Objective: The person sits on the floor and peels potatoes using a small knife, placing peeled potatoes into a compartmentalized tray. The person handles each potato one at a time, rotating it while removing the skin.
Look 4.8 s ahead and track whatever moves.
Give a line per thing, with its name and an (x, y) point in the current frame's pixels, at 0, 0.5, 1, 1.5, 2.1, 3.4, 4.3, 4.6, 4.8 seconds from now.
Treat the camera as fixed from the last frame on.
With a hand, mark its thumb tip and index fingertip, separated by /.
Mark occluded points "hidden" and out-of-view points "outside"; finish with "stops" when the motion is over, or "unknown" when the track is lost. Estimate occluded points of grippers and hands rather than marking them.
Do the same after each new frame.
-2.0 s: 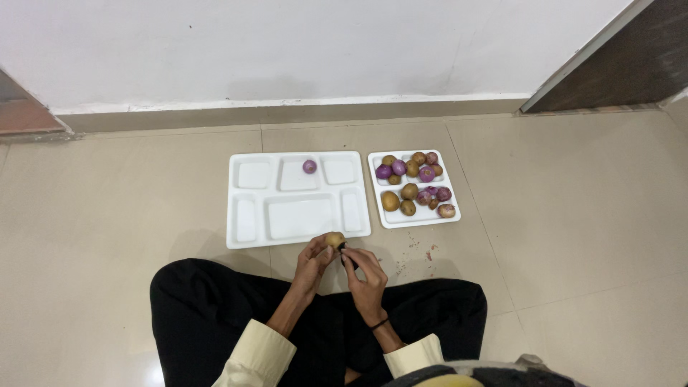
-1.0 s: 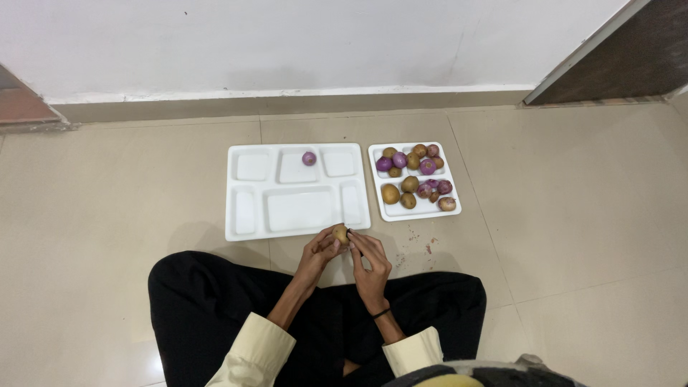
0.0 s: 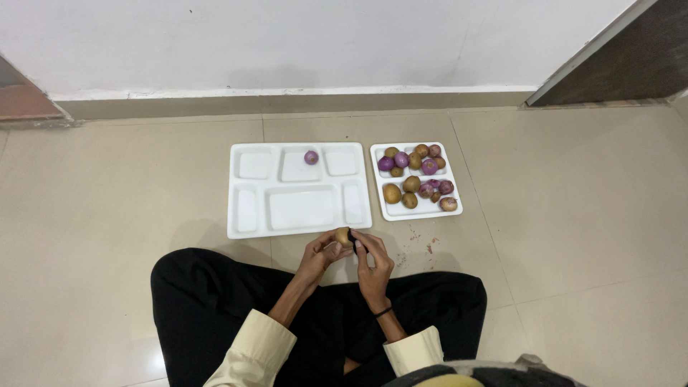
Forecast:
round brown potato: (343, 236) (341, 239) (339, 243) (339, 243) (327, 195) stops
black scrubbing pad: (356, 241) (348, 235) (353, 250) (353, 248) (361, 243) (364, 236) (379, 229) stops
left hand: (343, 243)/(346, 231) (348, 247)/(349, 226) (350, 257)/(337, 215) (350, 256)/(335, 217) (341, 208)/(325, 181) (333, 230)/(332, 216) (330, 216)/(331, 206) (341, 236)/(357, 217) (343, 230)/(359, 216)
right hand: (357, 242)/(354, 231) (348, 248)/(345, 239) (349, 249)/(349, 240) (351, 249)/(349, 242) (359, 237)/(361, 230) (367, 232)/(370, 226) (384, 228)/(389, 222) stops

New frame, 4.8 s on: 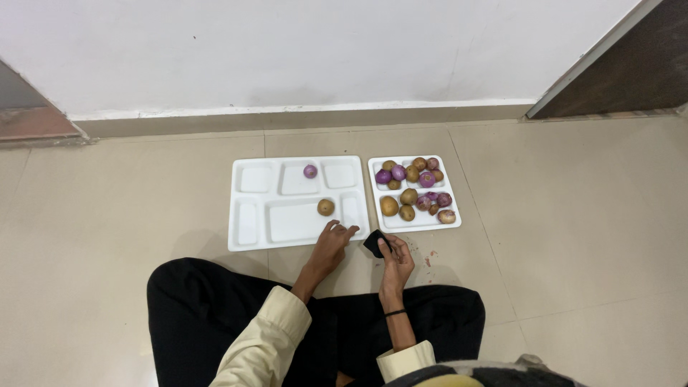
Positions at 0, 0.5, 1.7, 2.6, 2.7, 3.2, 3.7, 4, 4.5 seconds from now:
small brown potato: (433, 210) (433, 210) (433, 210) (433, 210) (433, 210) (433, 210) (425, 208) (420, 207) (355, 255)
black scrubbing pad: (375, 243) (380, 240) (361, 243) (371, 243) (378, 243) (447, 247) (440, 246) (432, 247) (368, 261)
left hand: (340, 243)/(355, 229) (338, 244)/(350, 229) (354, 244)/(355, 242) (366, 247)/(366, 234) (374, 247)/(374, 242) (409, 233)/(414, 229) (440, 210)/(445, 204) (422, 214)/(421, 196) (352, 253)/(352, 250)
right hand: (380, 241)/(386, 237) (381, 240)/(387, 233) (366, 246)/(365, 233) (371, 249)/(374, 236) (377, 248)/(382, 231) (455, 243)/(452, 234) (446, 242)/(445, 234) (437, 242)/(442, 237) (364, 262)/(370, 251)

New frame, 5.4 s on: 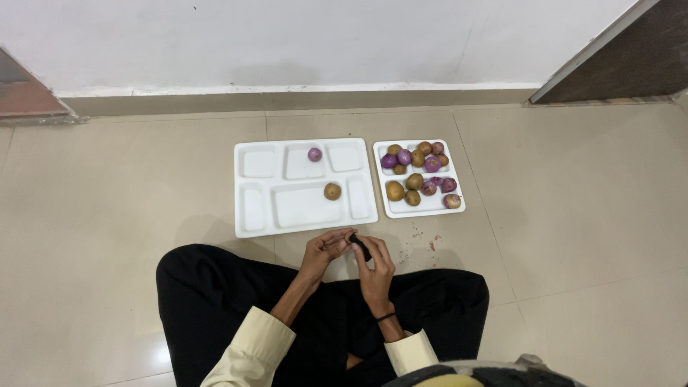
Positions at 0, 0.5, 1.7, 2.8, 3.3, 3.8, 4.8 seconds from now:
black scrubbing pad: (360, 246) (359, 245) (365, 242) (422, 235) (357, 244) stops
right hand: (355, 246)/(358, 235) (354, 245)/(358, 235) (360, 240)/(365, 231) (429, 234)/(435, 229) (353, 242)/(358, 233) (349, 248)/(352, 236) (353, 244)/(354, 233)

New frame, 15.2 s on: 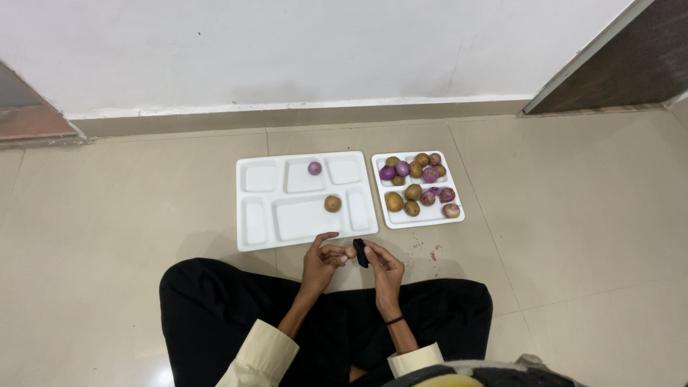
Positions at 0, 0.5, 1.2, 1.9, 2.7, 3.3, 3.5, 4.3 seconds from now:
left hand: (348, 258)/(339, 236) (349, 262)/(344, 239) (350, 258)/(341, 238) (353, 261)/(353, 244) (346, 255)/(348, 246) (346, 257)/(344, 253) stops
right hand: (367, 250)/(364, 242) (356, 255)/(357, 246) (369, 248)/(369, 240) (368, 252)/(368, 242) (357, 259)/(358, 249) (360, 252)/(361, 242) (352, 259)/(348, 249) (349, 263)/(343, 254)

